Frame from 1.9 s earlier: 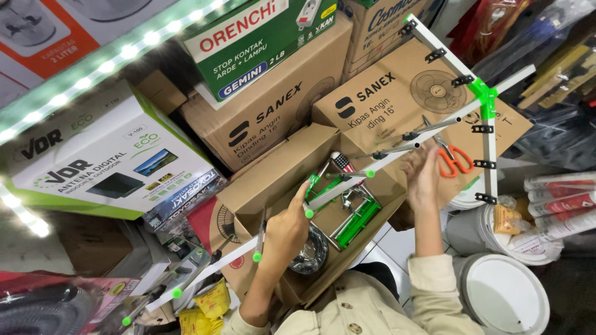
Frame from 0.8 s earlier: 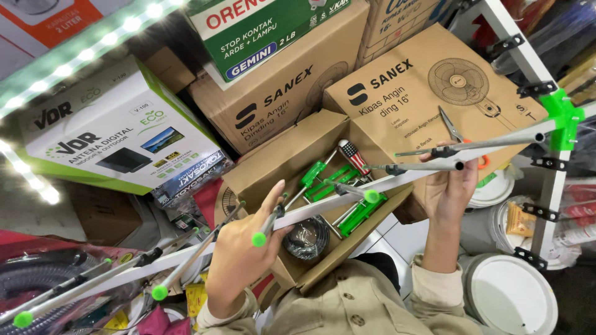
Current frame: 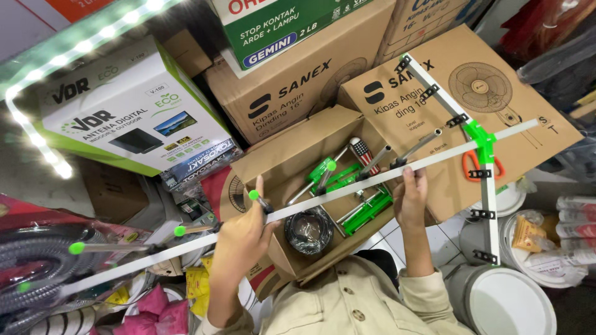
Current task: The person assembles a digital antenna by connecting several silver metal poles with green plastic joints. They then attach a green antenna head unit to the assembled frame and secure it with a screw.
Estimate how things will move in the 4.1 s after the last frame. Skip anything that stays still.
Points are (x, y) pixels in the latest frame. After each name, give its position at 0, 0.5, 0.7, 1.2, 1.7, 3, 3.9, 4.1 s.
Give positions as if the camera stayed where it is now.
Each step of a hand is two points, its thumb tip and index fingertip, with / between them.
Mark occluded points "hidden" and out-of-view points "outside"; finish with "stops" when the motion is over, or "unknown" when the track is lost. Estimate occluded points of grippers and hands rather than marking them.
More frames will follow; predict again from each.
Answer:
silver antenna frame with green joints: (317, 201) (344, 193) (349, 189) (337, 178) (333, 166) (336, 164) (352, 176) (352, 177)
left hand: (279, 221)/(259, 178) (330, 215)/(309, 196) (322, 198)/(293, 183) (319, 199)/(316, 183) (316, 189)/(315, 171) (317, 185)/(316, 167) (334, 196)/(333, 178) (335, 195)/(334, 178)
right hand: (408, 170)/(409, 163) (400, 173)/(400, 164) (403, 169)/(403, 159) (382, 164)/(382, 149) (344, 165)/(343, 143) (374, 183)/(367, 168) (381, 177)/(388, 174) (378, 179)/(385, 175)

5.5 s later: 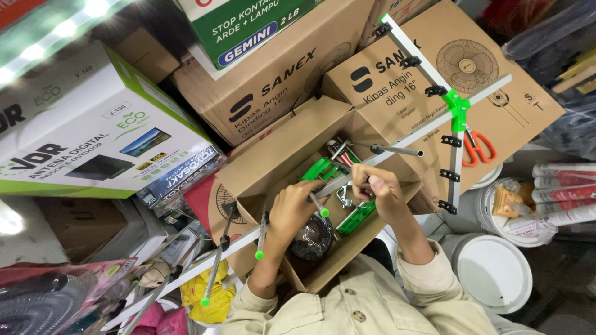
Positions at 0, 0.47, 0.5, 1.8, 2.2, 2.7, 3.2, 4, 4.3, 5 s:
silver antenna frame with green joints: (339, 182) (337, 177) (337, 177) (325, 170) (324, 171) (323, 171) (321, 169) (319, 169) (316, 166) (314, 158)
green antenna head unit with metal loop: (317, 169) (317, 169) (317, 169) (317, 169) (317, 169) (317, 169) (317, 169) (317, 169) (317, 169) (331, 190)
small green end cap: hidden (369, 182) (367, 183) (342, 181) (342, 180) (343, 178) (336, 168) (336, 167) (323, 159) (318, 147)
left hand: (325, 200)/(324, 182) (325, 198)/(322, 180) (324, 199)/(321, 180) (307, 193)/(302, 168) (307, 193)/(302, 170) (307, 194)/(301, 171) (307, 190)/(301, 164) (306, 189)/(300, 163) (302, 187)/(295, 160) (300, 178)/(292, 152)
right hand: (373, 177)/(369, 191) (400, 187)/(371, 176) (403, 189)/(372, 173) (364, 176)/(357, 173) (363, 176)/(356, 181) (378, 192)/(368, 189) (365, 209)/(338, 189) (348, 191)/(343, 182) (360, 182)/(349, 173) (355, 204)/(337, 183)

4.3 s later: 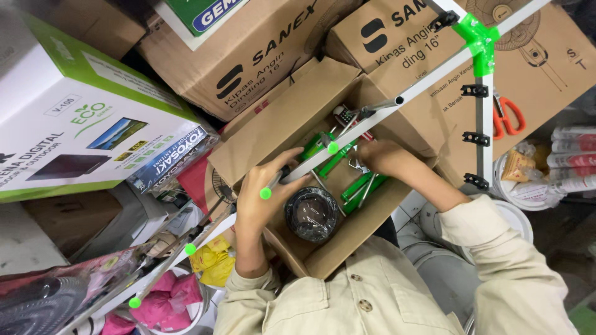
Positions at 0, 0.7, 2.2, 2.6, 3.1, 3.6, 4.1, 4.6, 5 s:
silver antenna frame with green joints: (324, 155) (322, 147) (342, 154) (347, 166) (349, 163) (352, 164) (356, 165) stops
green antenna head unit with metal loop: (316, 147) (339, 176) (348, 174) stops
small green end cap: (332, 147) (326, 134) (351, 152) (364, 168) (360, 165) (361, 170) (363, 169) (364, 171) (366, 172)
small green end cap: hidden hidden hidden (382, 155) (443, 148) (428, 141) (422, 139) (430, 142) (437, 143)
left hand: (308, 179)/(301, 149) (307, 170)/(297, 139) (318, 182)/(313, 155) (320, 191)/(320, 167) (321, 189)/(322, 167) (324, 191)/(324, 169) stops
right hand: (370, 165)/(358, 154) (364, 189)/(345, 165) (357, 158)/(352, 152) (387, 167)/(384, 160) (449, 153)/(445, 139) (429, 146)/(432, 134) (434, 138)/(427, 137) (442, 139)/(409, 149) (433, 134)/(416, 155)

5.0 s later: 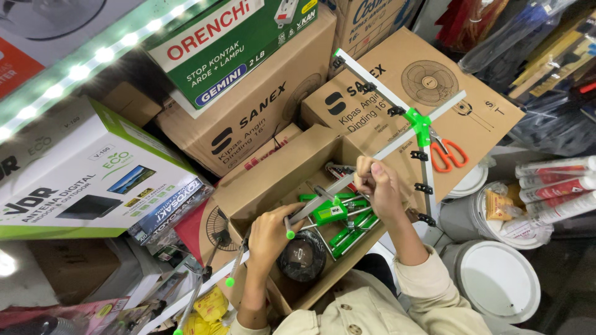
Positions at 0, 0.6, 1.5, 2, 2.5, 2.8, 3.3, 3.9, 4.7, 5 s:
silver antenna frame with green joints: (325, 195) (329, 191) (326, 187) (307, 206) (300, 201) (292, 203) (302, 205) (292, 207) (287, 203) (290, 200)
green antenna head unit with metal loop: (329, 211) (329, 211) (329, 211) (329, 211) (329, 211) (329, 211) (329, 211) (329, 211) (362, 188) (406, 174)
small green end cap: (335, 202) (337, 210) (363, 255) (343, 277) (339, 265) (335, 268) (341, 290) (332, 282) (319, 277) (322, 266)
small green end cap: (380, 170) (388, 171) (409, 223) (381, 249) (375, 238) (373, 242) (380, 265) (370, 249) (357, 239) (357, 228)
left hand: (305, 221)/(302, 204) (306, 219)/(304, 199) (306, 223)/(310, 203) (273, 252)/(265, 228) (279, 301)/(275, 277) (328, 232)/(319, 200) (355, 182)/(350, 169) (338, 170)/(338, 159) (333, 162)/(332, 154) (330, 156)/(330, 147)
right hand: (377, 163)/(371, 183) (464, 149)/(479, 138) (444, 121)/(444, 101) (401, 132)/(418, 109) (397, 133)/(416, 108) (394, 131)/(417, 112) (405, 161)/(419, 159) (337, 197)/(326, 183) (362, 210)/(349, 177) (396, 192)/(399, 157)

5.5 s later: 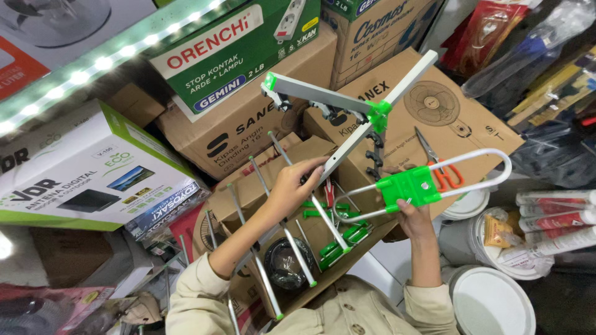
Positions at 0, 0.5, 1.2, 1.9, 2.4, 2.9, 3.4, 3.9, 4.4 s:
silver antenna frame with green joints: (287, 214) (285, 220) (287, 219) (295, 223) (293, 225) (291, 223) (292, 218) (287, 218) (285, 220)
green antenna head unit with metal loop: (409, 189) (394, 202) (403, 207) (410, 209) (384, 189) (341, 202) (308, 213) (288, 192) (316, 164)
small green end cap: (313, 284) (318, 299) (299, 295) (299, 308) (302, 310) (311, 304) (314, 295) (307, 293) (307, 304)
small green end cap: (346, 249) (354, 270) (338, 263) (339, 280) (344, 284) (350, 275) (352, 263) (340, 258) (339, 270)
left hand: (322, 171)/(326, 158) (316, 188)/(325, 155) (333, 191)/(341, 173) (337, 206)/(356, 169) (332, 171)/(347, 164) (324, 204)/(337, 172) (293, 216)/(324, 182) (283, 190)/(292, 169) (299, 157)/(317, 154)
right hand: (398, 200)/(405, 170) (375, 225)/(382, 194) (398, 231)/(414, 187) (403, 231)/(423, 193) (386, 219)/(390, 170) (368, 218)/(340, 187) (357, 190)/(372, 161) (359, 167)/(370, 135) (380, 172)/(383, 164)

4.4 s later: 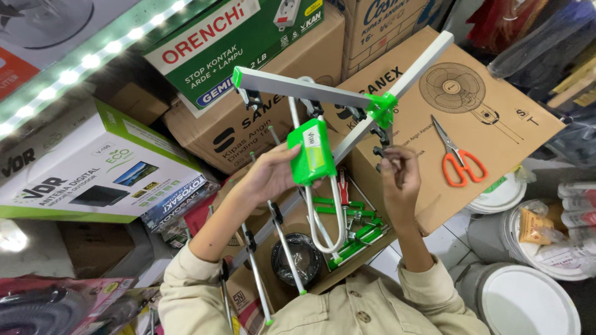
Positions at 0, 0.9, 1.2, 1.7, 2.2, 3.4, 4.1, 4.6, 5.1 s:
green antenna head unit with metal loop: (312, 152) (311, 158) (319, 157) (320, 160) (321, 168) (323, 169) (321, 176) (311, 187) (315, 193)
small green end cap: (303, 293) (302, 298) (302, 295) (299, 298) (298, 302) (297, 292) (292, 295) (283, 303) (284, 295)
small green end cap: (337, 261) (337, 268) (337, 268) (333, 272) (334, 277) (335, 272) (330, 279) (319, 295) (318, 289)
left hand: (296, 145)/(316, 141) (297, 150)/(311, 137) (308, 155)/(292, 113) (309, 175)/(318, 134) (323, 194)/(311, 140) (320, 206)/(314, 136) (313, 213)/(308, 143) (302, 222)/(294, 175) (301, 227)/(307, 167)
right hand: (384, 160)/(389, 150) (340, 167)/(345, 141) (336, 163)/(342, 144) (340, 165)/(342, 143) (342, 170)/(341, 149) (340, 213)/(333, 209) (338, 209)/(330, 183) (365, 235)/(350, 232) (361, 254)/(351, 256)

